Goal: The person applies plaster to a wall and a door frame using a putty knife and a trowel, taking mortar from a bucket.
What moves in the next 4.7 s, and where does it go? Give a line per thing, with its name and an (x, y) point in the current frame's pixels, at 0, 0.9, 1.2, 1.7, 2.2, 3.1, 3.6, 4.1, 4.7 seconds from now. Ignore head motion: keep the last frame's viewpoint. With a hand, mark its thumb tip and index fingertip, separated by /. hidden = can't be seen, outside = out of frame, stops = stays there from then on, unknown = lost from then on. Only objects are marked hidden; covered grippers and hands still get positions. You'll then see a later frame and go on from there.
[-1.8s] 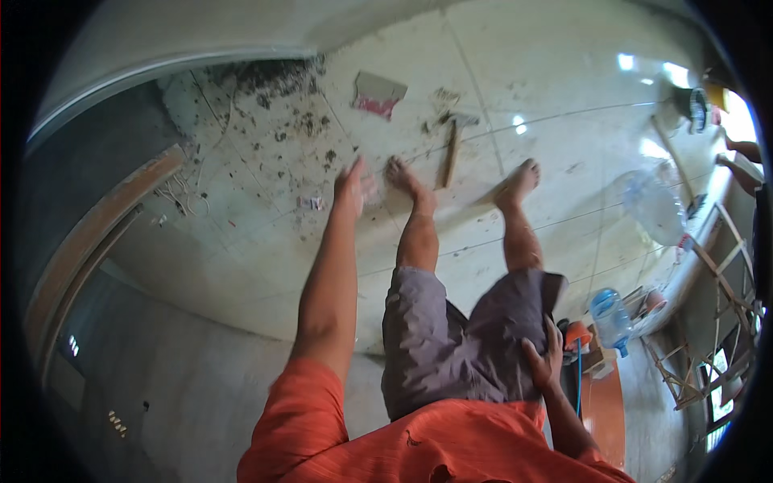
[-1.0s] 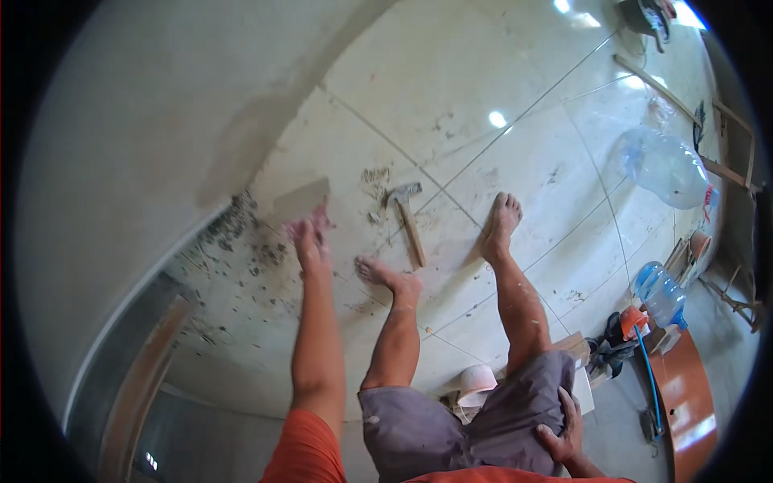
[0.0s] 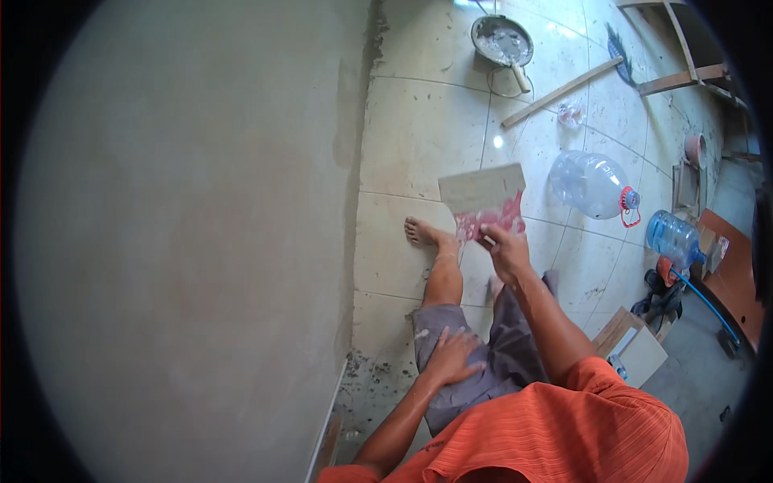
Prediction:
wide red putty knife: (484, 203) (381, 102) (371, 95) (377, 83) (380, 137) (386, 91) (386, 88) (392, 85) (386, 113)
left hand: (479, 353)/(476, 340) (445, 203)/(441, 188) (423, 194)/(417, 178) (424, 204)/(420, 184) (429, 197)/(426, 177) (430, 202)/(429, 181) stops
right hand: (486, 227)/(487, 218) (380, 114)/(382, 113) (357, 102)/(357, 103) (382, 93)/(377, 82) (381, 158)/(377, 147) (386, 90)/(387, 92) (385, 84)/(388, 87) (391, 82)/(394, 87) (387, 112)/(389, 117)

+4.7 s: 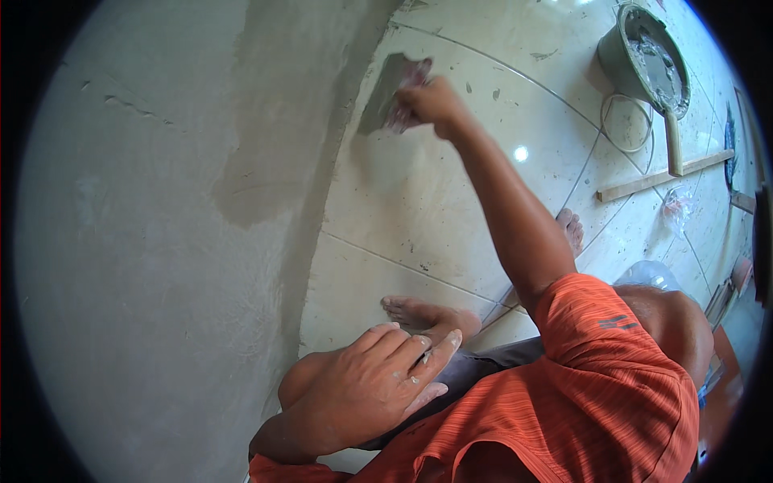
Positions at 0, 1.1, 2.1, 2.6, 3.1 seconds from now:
wide red putty knife: (395, 94) (734, 160) (691, 199) (690, 148) (697, 155)
wooden-handled trowel: (669, 115) (669, 115) (678, 83) (645, 107) (656, 60)
left hand: (438, 390)/(453, 338) (613, 187)/(589, 161) (652, 90)/(632, 85) (603, 125)/(611, 98) (648, 72)/(638, 79)
right hand: (401, 91)/(402, 100) (735, 222)/(732, 200) (695, 218)/(694, 210) (698, 172)/(692, 153) (705, 190)/(702, 167)

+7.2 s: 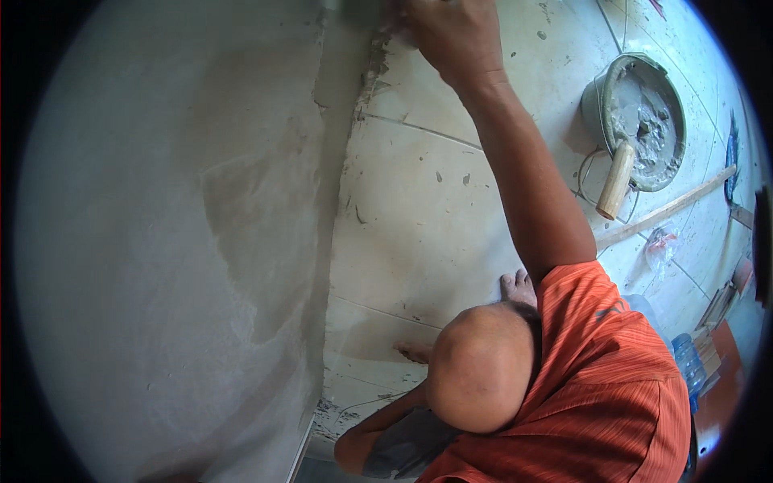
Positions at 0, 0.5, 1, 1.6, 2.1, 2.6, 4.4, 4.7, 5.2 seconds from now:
wide red putty knife: (368, 12) (338, 142) (419, 39) (360, 93) (342, 200) (401, 196) (346, 176) (374, 156) (341, 227)
right hand: outside (378, 173)/(350, 148) (427, 47)/(428, 28) (381, 114)/(370, 90) (371, 223)/(350, 197) (415, 195)/(415, 193) (342, 160)/(341, 159) (380, 163)/(377, 159) (354, 246)/(347, 226)

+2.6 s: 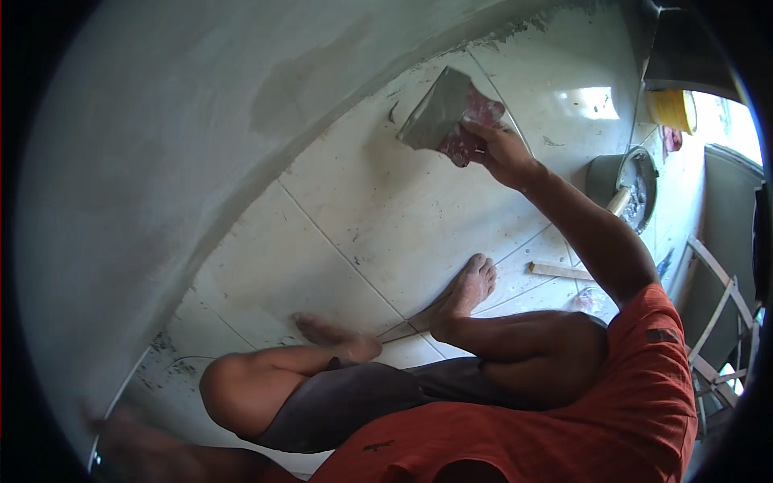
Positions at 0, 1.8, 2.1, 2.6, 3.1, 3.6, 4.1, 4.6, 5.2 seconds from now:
wide red putty knife: (452, 117) (407, 72) (484, 66) (379, 100) (304, 179) (331, 147) (313, 193) (314, 175) (265, 204)
left hand: outside/(104, 462) (319, 426)/(311, 386) (320, 425)/(313, 384) (315, 410)/(302, 366) (319, 423)/(308, 379) (334, 445)/(324, 404) (333, 448)/(328, 410) (326, 452)/(318, 414) (318, 453)/(304, 420)
right hand: (469, 123)/(463, 124) (427, 55)/(421, 55) (482, 74)/(479, 71) (373, 127)/(382, 106) (312, 201)/(316, 177) (331, 144)/(331, 145) (323, 196)/(322, 199) (326, 177)/(320, 182) (272, 207)/(269, 211)

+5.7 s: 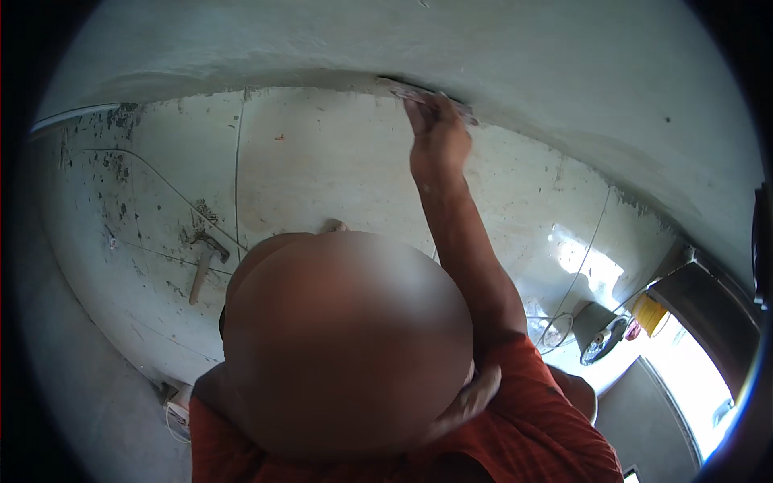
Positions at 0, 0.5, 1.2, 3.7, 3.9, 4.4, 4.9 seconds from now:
wide red putty knife: (428, 98) (431, 156) (400, 103) (656, 205) (631, 231) (630, 193) (629, 247)
left hand: (454, 416)/(500, 381) (219, 108)/(259, 94) (314, 187)/(329, 181) unknown
right hand: (435, 104)/(425, 102) (447, 168)/(442, 169) (382, 110)/(380, 107) (664, 220)/(658, 216) (635, 241)/(628, 236) (635, 199)/(624, 197) (634, 254)/(629, 251)

